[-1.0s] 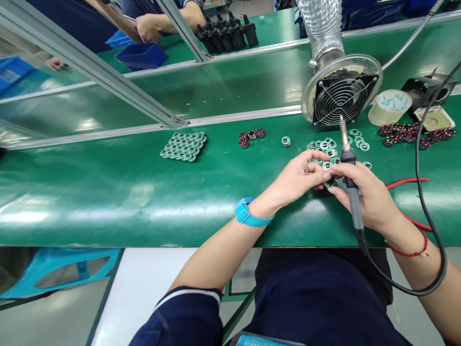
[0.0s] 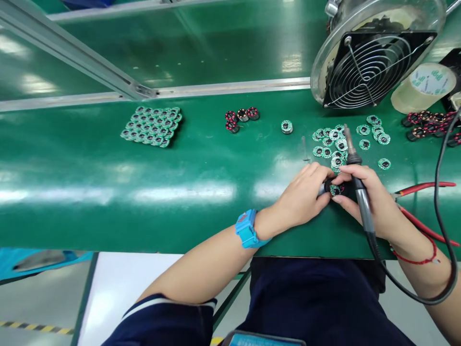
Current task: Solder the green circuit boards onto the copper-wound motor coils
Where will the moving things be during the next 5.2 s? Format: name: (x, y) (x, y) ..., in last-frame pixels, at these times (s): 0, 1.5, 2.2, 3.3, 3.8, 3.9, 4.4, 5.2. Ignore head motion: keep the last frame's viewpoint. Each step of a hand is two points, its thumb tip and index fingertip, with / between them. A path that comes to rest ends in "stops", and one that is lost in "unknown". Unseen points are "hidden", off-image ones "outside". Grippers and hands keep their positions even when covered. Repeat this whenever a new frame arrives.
soldering iron: (359, 185) (365, 176) (366, 184) hidden hidden hidden (375, 204) (355, 196)
left hand: (327, 194)/(335, 185) (331, 186)/(333, 188) (329, 185)/(331, 188) (325, 185)/(326, 192) (323, 184)/(326, 192) (323, 184)/(325, 192) (323, 185)/(327, 191) (329, 192)/(328, 197)
right hand: (337, 200)/(341, 169) (338, 195)/(344, 165) (347, 193)/(343, 172) unknown

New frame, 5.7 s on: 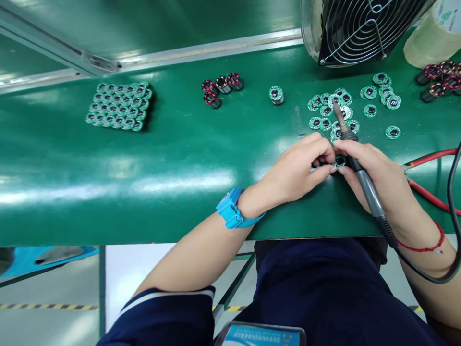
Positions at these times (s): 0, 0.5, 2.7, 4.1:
soldering iron: (359, 168) (358, 165) (398, 154) (349, 168)
left hand: (328, 167)/(330, 168) (330, 161)/(332, 164) (323, 158)/(327, 164) (316, 167)/(318, 170)
right hand: (343, 170)/(333, 145) (339, 170)/(333, 144) (384, 176)/(405, 136) (335, 166)/(331, 147)

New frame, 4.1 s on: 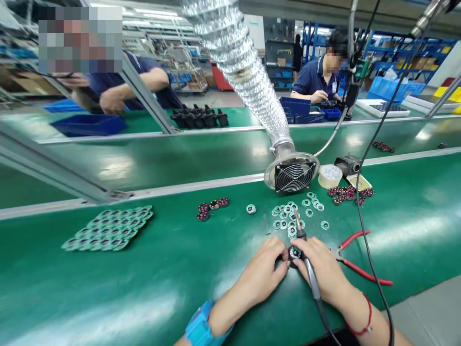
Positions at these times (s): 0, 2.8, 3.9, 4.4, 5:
soldering iron: (307, 259) (320, 246) (324, 253) (318, 255) (312, 257)
round green circuit board: (295, 252) (298, 253) (309, 252) (305, 257) (301, 256)
left hand: (283, 263)/(285, 266) (288, 257)/(292, 261) (305, 261)/(300, 257) (300, 252)/(305, 243) (298, 251)/(307, 259)
right hand: (298, 259)/(291, 245) (319, 260)/(320, 232) (308, 265)/(308, 243) (307, 269)/(301, 256) (298, 265)/(293, 248)

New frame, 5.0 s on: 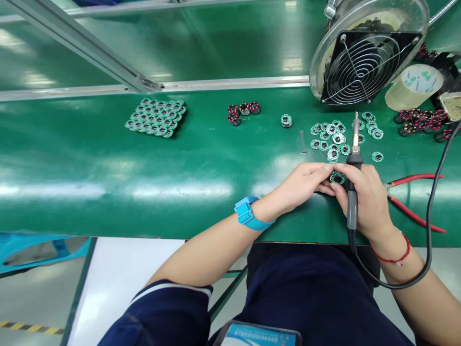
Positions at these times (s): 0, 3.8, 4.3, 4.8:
soldering iron: (353, 181) hidden hidden (421, 139)

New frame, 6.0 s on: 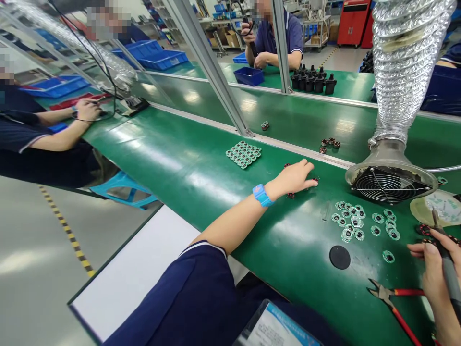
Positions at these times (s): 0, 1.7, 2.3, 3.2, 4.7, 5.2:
soldering iron: (448, 267) (444, 242) (431, 276) outside (354, 264) (361, 260)
bunch of copper-wound coils: (330, 145) (285, 192) (283, 193) stops
copper-wound motor coil: hidden hidden (296, 195) outside hidden (347, 263)
left hand: (316, 183)/(313, 170) (285, 202)/(283, 182) (305, 204)/(309, 197) outside/(339, 325) (344, 274)/(343, 273) (346, 271)/(339, 259)

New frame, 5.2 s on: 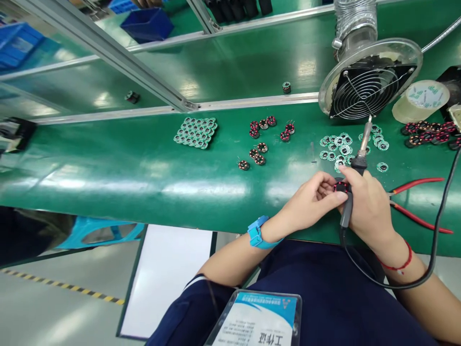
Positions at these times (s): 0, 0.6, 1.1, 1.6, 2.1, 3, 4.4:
soldering iron: (354, 178) (360, 191) (363, 188) (357, 189) (355, 191) (370, 189) (388, 180)
copper-wound motor coil: (343, 186) (342, 192) (343, 187) (341, 192) (339, 195) (348, 184) (340, 188)
round green circuit board: (382, 167) (382, 167) (382, 167) (382, 167) (382, 167) (382, 167) (364, 182)
left hand: (344, 193)/(335, 188) (340, 192)/(341, 192) (346, 192)/(334, 191) (330, 178)/(321, 188) (338, 185)/(333, 191) (305, 159)/(302, 163) (333, 193)/(345, 184)
right hand: (335, 190)/(339, 168) (339, 200)/(342, 182) (340, 198)/(347, 177) (335, 200)/(339, 179) (333, 203)/(335, 186) (346, 194)/(350, 172) (355, 192)/(373, 161)

